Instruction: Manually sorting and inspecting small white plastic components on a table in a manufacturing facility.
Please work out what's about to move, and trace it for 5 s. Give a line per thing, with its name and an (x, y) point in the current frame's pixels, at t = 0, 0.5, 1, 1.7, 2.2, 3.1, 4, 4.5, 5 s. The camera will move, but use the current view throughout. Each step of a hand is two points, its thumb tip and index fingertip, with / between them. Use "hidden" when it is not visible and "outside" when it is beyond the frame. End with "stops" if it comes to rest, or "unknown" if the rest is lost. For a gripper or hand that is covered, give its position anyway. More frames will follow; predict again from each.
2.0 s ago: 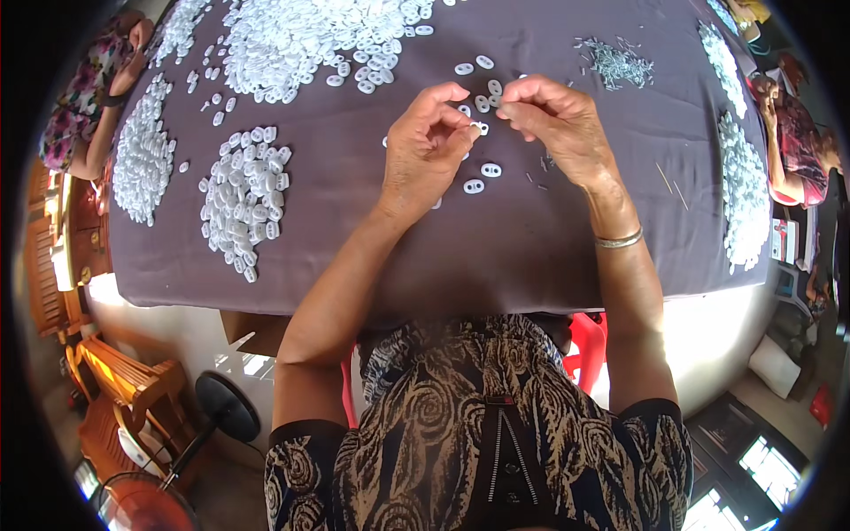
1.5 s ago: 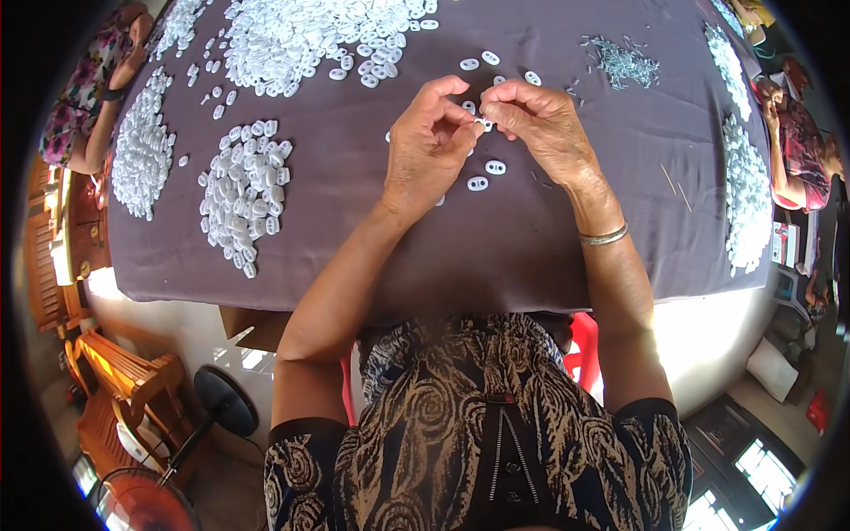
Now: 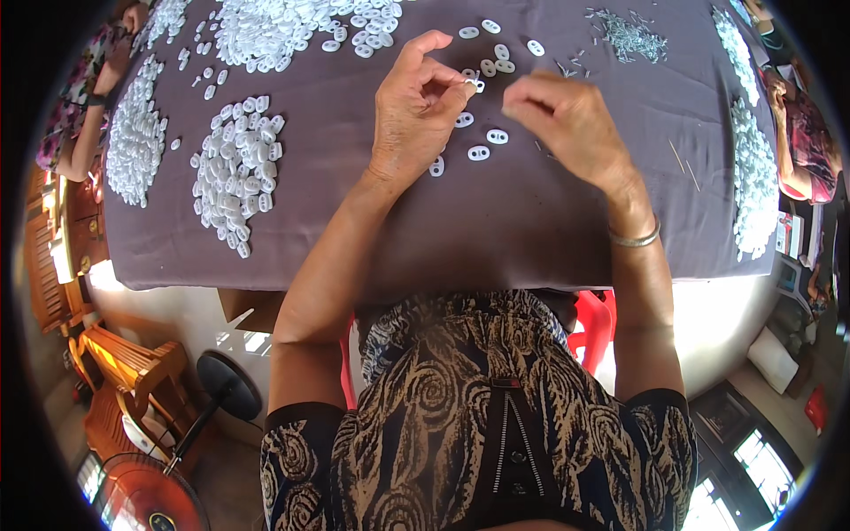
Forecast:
white oval plastic shell with two holes: (477, 86) (475, 84) (477, 90) (481, 95) (483, 95) (484, 91) (483, 100) (482, 109) (435, 80)
white oval plastic cover with two holes: (497, 137) (498, 135) (481, 67) (484, 74) (482, 79) (483, 86) (483, 100) (482, 110) (435, 80)
left hand: (469, 87)/(452, 45) (470, 87)/(450, 45) (474, 93)/(456, 47) (477, 97)/(464, 52) (478, 99)/(467, 51) (477, 100)/(475, 62) (475, 96)/(482, 61) (474, 98)/(489, 71) (423, 76)/(426, 52)
right hand: (513, 102)/(514, 97) (506, 137)/(508, 129) (488, 59)/(484, 62) (490, 68)/(485, 66) (489, 74)/(486, 70) (481, 110)/(482, 83) (471, 117)/(490, 98) (459, 123)/(497, 117) (489, 80)/(502, 70)

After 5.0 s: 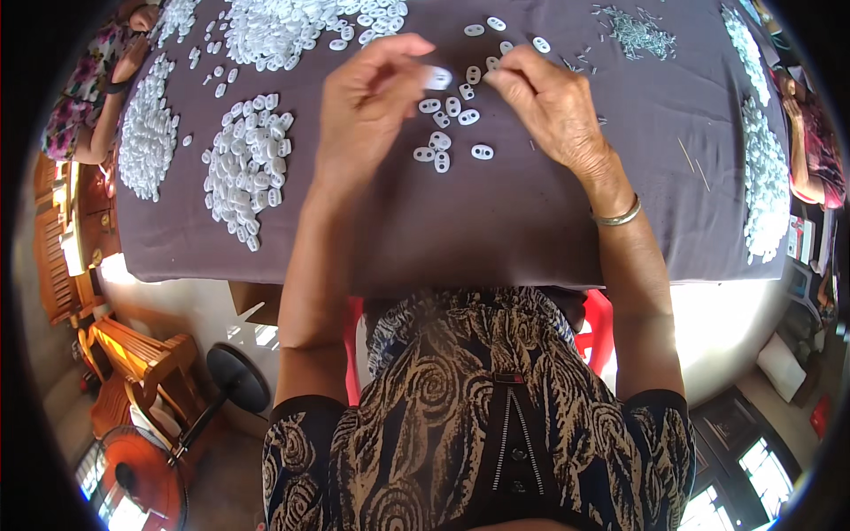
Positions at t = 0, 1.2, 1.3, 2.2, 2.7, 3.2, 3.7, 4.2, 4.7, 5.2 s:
white oval plastic shell with two holes: (437, 78) (313, 136) stops
white oval plastic cover with two holes: (437, 78) (313, 136) stops
white oval plastic shell with two holes: hidden hidden hidden (465, 82) (456, 72) (461, 78) (423, 54) stops
left hand: (427, 74)/(429, 50) (391, 36)/(401, 47) (394, 35)/(402, 43) (462, 90)/(466, 65) (454, 79)/(452, 67) (455, 83)/(455, 55) (422, 60)/(408, 33) stops
right hand: (493, 77)/(506, 67) (446, 120)/(443, 107) (447, 117)/(448, 105) (470, 69)/(474, 69) (465, 76)/(467, 80) (475, 83)/(473, 82) (594, 10)/(582, 18) (672, 28)/(637, 46) (550, 30)/(550, 41) (497, 77)/(498, 73)

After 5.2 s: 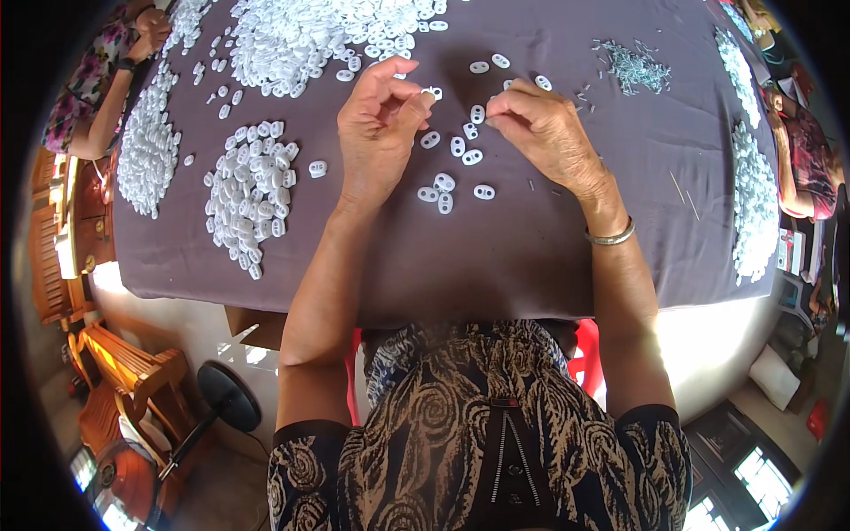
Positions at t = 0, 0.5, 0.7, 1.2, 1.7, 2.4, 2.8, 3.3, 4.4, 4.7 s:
white oval plastic shell with two holes: (433, 94) (436, 96) (436, 96) (440, 100) (444, 103) (473, 117) (473, 120) (470, 118) (484, 128) (486, 128)
left hand: (431, 97)/(418, 68) (433, 99)/(420, 68) (433, 99)/(419, 68) (436, 103)/(426, 72) (441, 106)/(432, 75) (465, 123)/(460, 91) (469, 124)/(466, 90) (464, 124)/(463, 90) (478, 132)/(479, 98) (477, 130)/(477, 95)
right hand: (498, 115)/(499, 111) (483, 129)/(488, 122) (502, 107)/(504, 103) (555, 104)/(561, 102) (552, 119)/(560, 119) (539, 97)/(538, 100) (529, 108)/(524, 105) (523, 115)/(523, 112) (504, 104)/(501, 103) (494, 108)/(489, 107)

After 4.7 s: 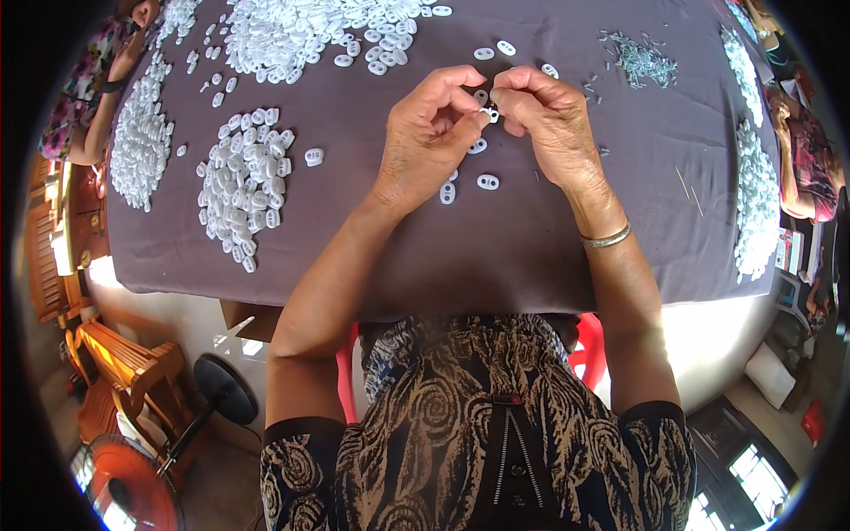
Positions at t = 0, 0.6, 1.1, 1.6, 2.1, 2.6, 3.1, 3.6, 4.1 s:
white oval plastic shell with two holes: (490, 115) (489, 112) (489, 114) (486, 110) (465, 90) (471, 97) (487, 111) stops
white oval plastic cover with two holes: (487, 182) (487, 182) (487, 182) (487, 182) (487, 182) (485, 189) (498, 86) (495, 91) (485, 101)
left hand: (481, 118)/(482, 81) (479, 115)/(480, 80) (481, 117)/(482, 80) (479, 112)/(477, 75) (459, 94)/(451, 59) (466, 99)/(455, 66) (481, 116)/(475, 75) stops
right hand: (499, 95)/(494, 94) (497, 95)/(491, 94) (497, 96)/(494, 95) (493, 96)/(491, 98) (508, 114)/(505, 112) (491, 184)/(495, 176) (506, 79)/(498, 79) (506, 88)/(500, 81) (495, 98)/(492, 92)

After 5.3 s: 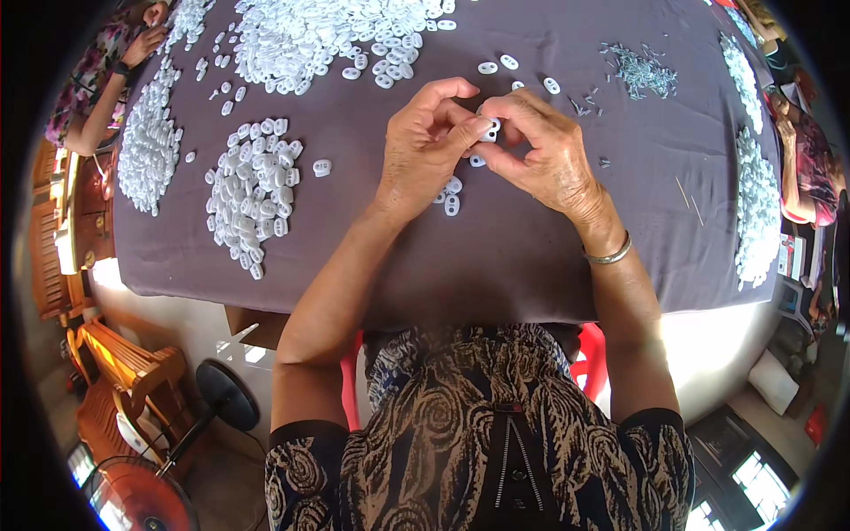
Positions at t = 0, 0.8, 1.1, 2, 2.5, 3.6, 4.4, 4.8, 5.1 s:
white oval plastic shell with two holes: (490, 129) hidden hidden hidden (312, 188) stops
white oval plastic cover with two holes: (490, 129) hidden hidden hidden (312, 188) stops
left hand: (486, 121)/(478, 93) (483, 128)/(494, 96) (488, 124)/(501, 94) (316, 142)/(314, 125) (505, 126)/(512, 96) (514, 135)/(516, 97) (515, 139)/(511, 94) (518, 152)/(517, 107) (518, 158)/(532, 125)
right hand: (486, 142)/(487, 112) (470, 146)/(494, 139) (482, 136)/(497, 133) (531, 130)/(534, 126) (519, 126)/(519, 130) (530, 115)/(522, 135) (525, 121)/(521, 138) (527, 126)/(529, 133) (547, 143)/(553, 144)

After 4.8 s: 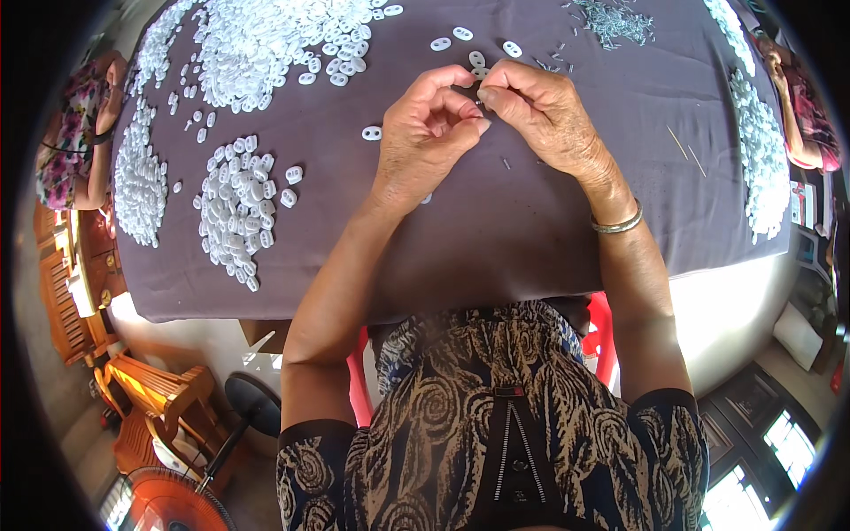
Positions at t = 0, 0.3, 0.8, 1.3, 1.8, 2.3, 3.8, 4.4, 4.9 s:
left hand: (484, 124)/(474, 78) (486, 130)/(494, 93) (451, 101)/(448, 75) (473, 112)/(476, 87) (477, 118)/(484, 89) (503, 133)/(507, 96) (491, 131)/(503, 92) (473, 112)/(481, 85) (474, 118)/(489, 93)
right hand: (487, 96)/(493, 102) (517, 109)/(524, 109) (569, 87)/(570, 88) (541, 134)/(546, 132) (542, 115)/(539, 116) (520, 126)/(519, 126) (530, 117)/(534, 116) (574, 113)/(574, 111) (549, 121)/(555, 118)

